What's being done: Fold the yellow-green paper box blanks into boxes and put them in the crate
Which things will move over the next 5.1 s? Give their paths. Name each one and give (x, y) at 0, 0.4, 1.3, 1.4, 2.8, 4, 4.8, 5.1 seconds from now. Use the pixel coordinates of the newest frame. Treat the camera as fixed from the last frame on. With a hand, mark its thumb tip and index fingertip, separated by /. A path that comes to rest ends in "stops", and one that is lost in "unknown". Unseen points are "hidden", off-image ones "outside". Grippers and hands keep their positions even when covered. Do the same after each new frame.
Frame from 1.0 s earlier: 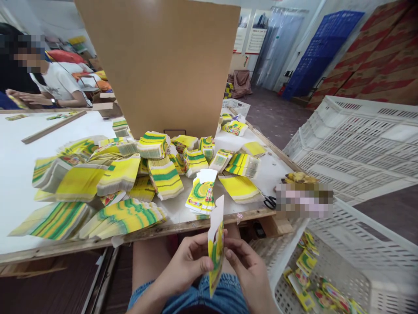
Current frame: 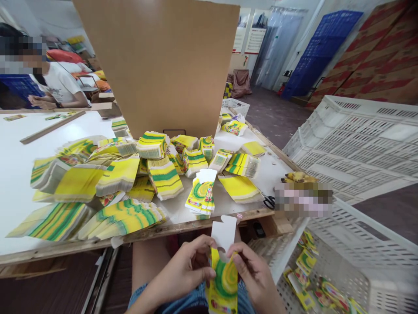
yellow-green paper box: (223, 272) (221, 264) (227, 273) (230, 275) hidden hidden hidden hidden
yellow-green paper box: (201, 192) (201, 192) (201, 192) (201, 192) (202, 191) (216, 244) (222, 273) (220, 265)
left hand: (221, 279)/(219, 258) (217, 263)/(220, 237) (223, 267)/(226, 243) (227, 267)/(230, 242) (197, 201)/(191, 193) (218, 253)/(227, 238) (223, 277)/(223, 249) (219, 266)/(223, 239)
right hand: (233, 255)/(227, 261) (241, 252)/(228, 244) (237, 247)/(231, 240) (239, 248)/(234, 241) (296, 247)/(302, 238) (225, 252)/(221, 243) (231, 253)/(225, 263) (238, 248)/(228, 243)

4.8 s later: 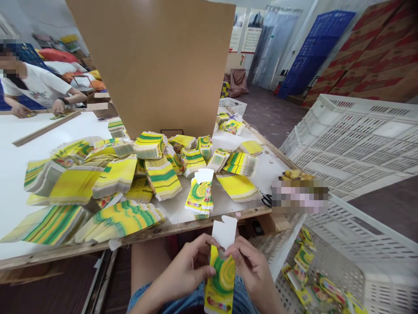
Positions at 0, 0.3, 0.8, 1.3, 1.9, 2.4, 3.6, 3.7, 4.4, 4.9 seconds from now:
yellow-green paper box: (221, 272) (219, 264) (217, 264) (244, 264) hidden hidden hidden hidden hidden hidden
yellow-green paper box: (200, 191) (200, 191) (200, 191) (200, 191) (210, 197) (222, 251) (218, 254) (221, 264) (220, 253) (226, 263)
left hand: (222, 276)/(222, 249) (218, 265)/(221, 238) (219, 263)/(220, 236) (229, 259)/(228, 230) (194, 213)/(194, 204) (220, 272)/(233, 237) (218, 265)/(217, 233) (221, 277)/(218, 247) (220, 258)/(222, 228) (230, 264)/(227, 235)
right hand: (230, 252)/(224, 262) (237, 247)/(226, 242) (223, 251)/(224, 235) (257, 248)/(252, 246) (237, 237)/(234, 228) (227, 248)/(225, 248) (230, 245)/(224, 232) (229, 247)/(224, 254) (222, 243)/(224, 230) (234, 240)/(230, 236)

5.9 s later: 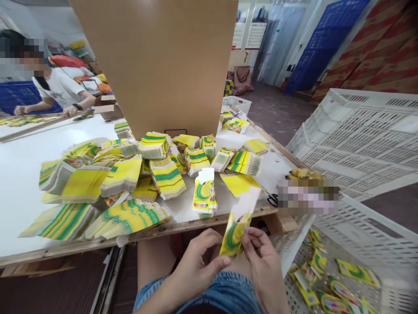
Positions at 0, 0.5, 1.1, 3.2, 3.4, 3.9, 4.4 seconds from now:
yellow-green paper box: (238, 225) (221, 242) (225, 267) hidden hidden hidden hidden
yellow-green paper box: (204, 192) (204, 192) (204, 192) (203, 191) (205, 190) (198, 235) (206, 241)
left hand: (231, 255)/(232, 250) (225, 251)/(233, 237) (224, 262)/(224, 241) (193, 266)/(208, 271) (192, 232)/(194, 233) (186, 224)/(208, 223) (205, 236)/(210, 233)
right hand: (240, 236)/(241, 232) (231, 250)/(227, 241) (236, 249)/(229, 244) (196, 211)/(198, 195) (199, 208)/(197, 204) (207, 278)/(198, 266) (213, 238)/(211, 234)

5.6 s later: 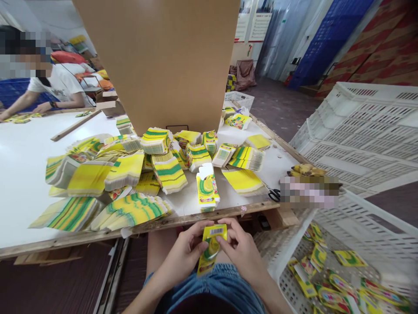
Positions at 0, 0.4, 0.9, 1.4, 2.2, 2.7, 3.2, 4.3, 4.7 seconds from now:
yellow-green paper box: (212, 248) (228, 256) hidden hidden hidden hidden hidden hidden hidden
yellow-green paper box: (208, 187) (208, 187) (208, 190) (222, 232) (211, 243) (208, 266) (207, 261) hidden hidden
yellow-green paper box: hidden hidden hidden (206, 190) (206, 190) (206, 190) (206, 190) (220, 234) (208, 239)
left hand: (212, 243)/(215, 223) (227, 243)/(226, 224) (208, 214)/(210, 203) (213, 236)/(215, 213) (210, 230)/(204, 211) (213, 251)/(213, 219) (213, 247)/(216, 225) (215, 241)/(218, 214) (212, 241)/(224, 228)
right hand: (216, 236)/(215, 223) (241, 234)/(235, 227) (233, 226)/(229, 226) (230, 230)/(228, 226) (220, 235)/(222, 225) (227, 231)/(220, 222) (216, 240)/(216, 226) (234, 237)/(233, 232) (220, 240)/(218, 233)

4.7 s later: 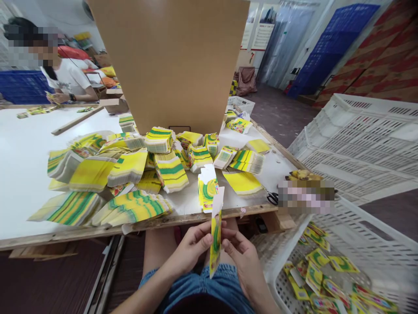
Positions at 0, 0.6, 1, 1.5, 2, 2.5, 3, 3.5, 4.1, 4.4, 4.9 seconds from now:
yellow-green paper box: (216, 233) (219, 235) (221, 249) (219, 247) (248, 244) hidden hidden hidden hidden hidden hidden
yellow-green paper box: (208, 188) (208, 188) (208, 188) (208, 188) (208, 188) (225, 208) (216, 233) (218, 228) (216, 246) (216, 247) (248, 245)
left hand: (215, 238)/(227, 226) (216, 239)/(212, 213) (219, 255)/(215, 217) (219, 248)/(222, 223) (228, 236)/(229, 214) (215, 235)/(227, 231) (215, 233)/(224, 223) (214, 234)/(208, 210) (217, 247)/(216, 226) (219, 248)/(220, 225) (225, 239)/(224, 219)
right hand: (222, 238)/(220, 232) (225, 235)/(227, 215) (231, 231)/(226, 228) (220, 235)/(220, 222) (253, 230)/(250, 226) (234, 219)/(229, 219) (222, 240)/(220, 237) (224, 238)/(227, 217) (235, 227)/(229, 220) (219, 237)/(218, 222) (252, 234)/(247, 228)

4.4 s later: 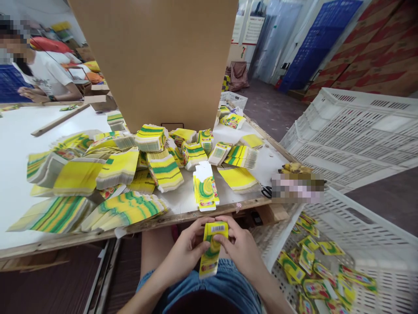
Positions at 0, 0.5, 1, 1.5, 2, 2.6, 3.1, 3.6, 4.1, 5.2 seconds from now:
yellow-green paper box: (212, 248) (244, 243) hidden hidden hidden hidden hidden hidden hidden hidden
yellow-green paper box: (205, 187) (205, 187) (221, 209) (207, 236) (210, 240) (207, 253) (207, 260) hidden hidden hidden
yellow-green paper box: hidden hidden (200, 185) (200, 185) (200, 185) (200, 185) (200, 185) (201, 184) (205, 192) (203, 215)
left hand: (216, 246)/(216, 223) (222, 236)/(220, 216) (211, 235)/(221, 228) (211, 237)/(221, 225) (210, 236)/(205, 213) (213, 249)/(216, 228) (214, 249)/(213, 224) (212, 217)/(214, 199) (203, 212)/(211, 211) (204, 216)/(207, 212)
right hand: (215, 235)/(214, 219) (248, 230)/(242, 223) (230, 217)/(226, 216) (219, 237)/(217, 233) (220, 240)/(222, 219) (228, 229)/(221, 218) (214, 235)/(212, 222) (270, 237)/(270, 230) (226, 212)/(220, 213) (211, 228)/(208, 229)

